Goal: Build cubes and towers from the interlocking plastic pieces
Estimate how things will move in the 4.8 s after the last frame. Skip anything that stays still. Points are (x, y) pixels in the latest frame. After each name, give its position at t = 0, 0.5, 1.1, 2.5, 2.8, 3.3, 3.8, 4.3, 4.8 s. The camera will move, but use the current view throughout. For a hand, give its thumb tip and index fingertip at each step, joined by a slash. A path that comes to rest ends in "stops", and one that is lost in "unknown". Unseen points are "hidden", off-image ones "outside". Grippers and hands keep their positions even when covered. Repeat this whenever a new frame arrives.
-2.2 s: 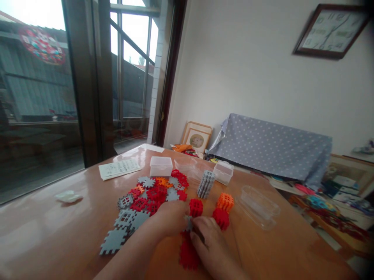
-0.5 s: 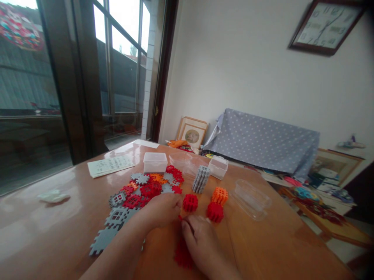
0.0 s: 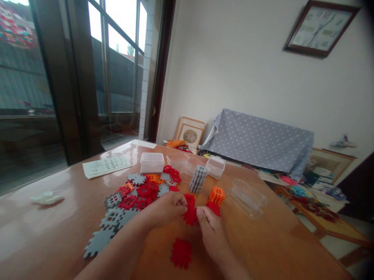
red square interlocking tile: (191, 215) (194, 208) (218, 204) (215, 208) hidden hidden hidden hidden hidden
red square interlocking tile: (181, 254) (181, 254) (181, 254) (187, 239) (203, 215) (204, 208) (221, 203) (219, 205) (219, 206)
left hand: (184, 210)/(184, 212) (189, 207)/(188, 207) (194, 202)/(192, 203) (195, 201)/(192, 204) (199, 207)/(198, 212) (198, 201)/(194, 208) (203, 199)/(206, 201) (208, 197)/(219, 200) (212, 199)/(220, 200)
right hand: (200, 211)/(196, 219) (197, 220)/(201, 200) (221, 210)/(222, 199) (193, 246)/(192, 249) (210, 210)/(203, 215) (205, 222)/(210, 198) (223, 211)/(224, 200) (219, 214)/(219, 201) (235, 199)/(224, 203)

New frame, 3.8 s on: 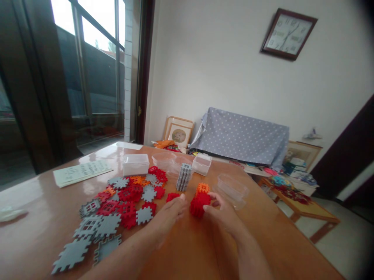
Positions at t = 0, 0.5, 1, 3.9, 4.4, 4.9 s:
left hand: (184, 197)/(188, 198) (188, 194)/(200, 196) (192, 195)/(202, 196) unknown
right hand: (206, 206)/(207, 196) (202, 209)/(203, 197) (216, 193)/(207, 198) (202, 209)/(197, 205) (204, 210)/(198, 206) (213, 195)/(210, 196)

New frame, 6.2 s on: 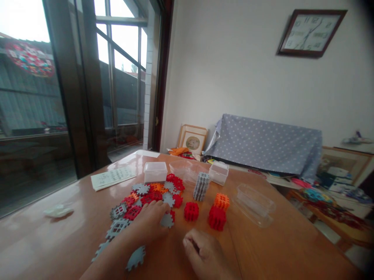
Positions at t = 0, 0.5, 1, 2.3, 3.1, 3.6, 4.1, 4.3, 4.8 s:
grey square interlocking tile: (167, 221) (189, 245) (186, 246) (190, 251) (191, 252) hidden hidden hidden hidden
grey square interlocking tile: (169, 199) (169, 199) (168, 199) (169, 199) (193, 235) (190, 248) stops
left hand: (163, 229)/(168, 219) (183, 253)/(193, 248) (171, 214)/(177, 206) (165, 203)/(167, 196) (191, 231)/(189, 226) (176, 217)/(179, 217) (176, 220)/(180, 221) (177, 218)/(179, 221) (171, 211)/(172, 213)
right hand: (188, 242)/(188, 250) (199, 227)/(199, 237) (190, 258)/(181, 239) (192, 241)/(191, 237) (196, 246)/(190, 231) (198, 266)/(196, 244) (198, 264)/(197, 247) (200, 259)/(199, 245) (201, 262)/(199, 245)

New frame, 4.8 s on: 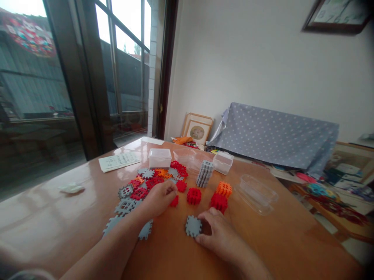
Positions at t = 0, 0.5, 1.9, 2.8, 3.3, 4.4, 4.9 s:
red square interlocking tile: (174, 201) (173, 200) (193, 200) (223, 195) stops
red square interlocking tile: (181, 186) (181, 186) (181, 186) (181, 186) (181, 186) (181, 188) (177, 194)
left hand: (174, 194)/(175, 195) (170, 199)/(171, 197) (188, 194)/(187, 202) (182, 189)/(180, 193) (181, 189)/(179, 193) (176, 196)/(181, 186) (176, 198)/(180, 188)
right hand: (202, 239)/(200, 225) (199, 235)/(198, 224) (199, 214)/(203, 195) (227, 201)/(227, 193) (225, 203)/(226, 194) (214, 201)/(212, 206) (214, 202)/(211, 207)

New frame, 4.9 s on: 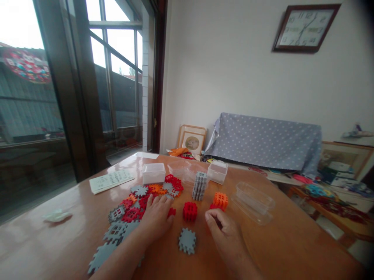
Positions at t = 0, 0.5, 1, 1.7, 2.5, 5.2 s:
red square interlocking tile: (172, 212) (170, 214) (168, 213) (179, 214) (220, 201) (217, 209)
left hand: (171, 216)/(175, 204) (169, 214)/(169, 205) (166, 220)/(166, 207) (178, 206)/(174, 206) (185, 209)/(185, 209) unknown
right hand: (209, 216)/(207, 222) (206, 218)/(204, 224) (204, 220)/(202, 226) (194, 234)/(196, 210) (223, 208)/(225, 202) unknown

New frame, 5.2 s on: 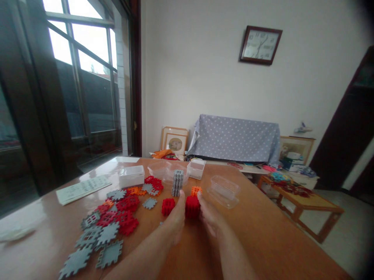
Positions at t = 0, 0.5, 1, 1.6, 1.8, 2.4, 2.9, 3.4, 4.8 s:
grey square interlocking tile: (150, 203) (150, 203) (150, 203) (150, 203) (150, 203) (149, 203) (147, 199) (157, 219) (161, 231)

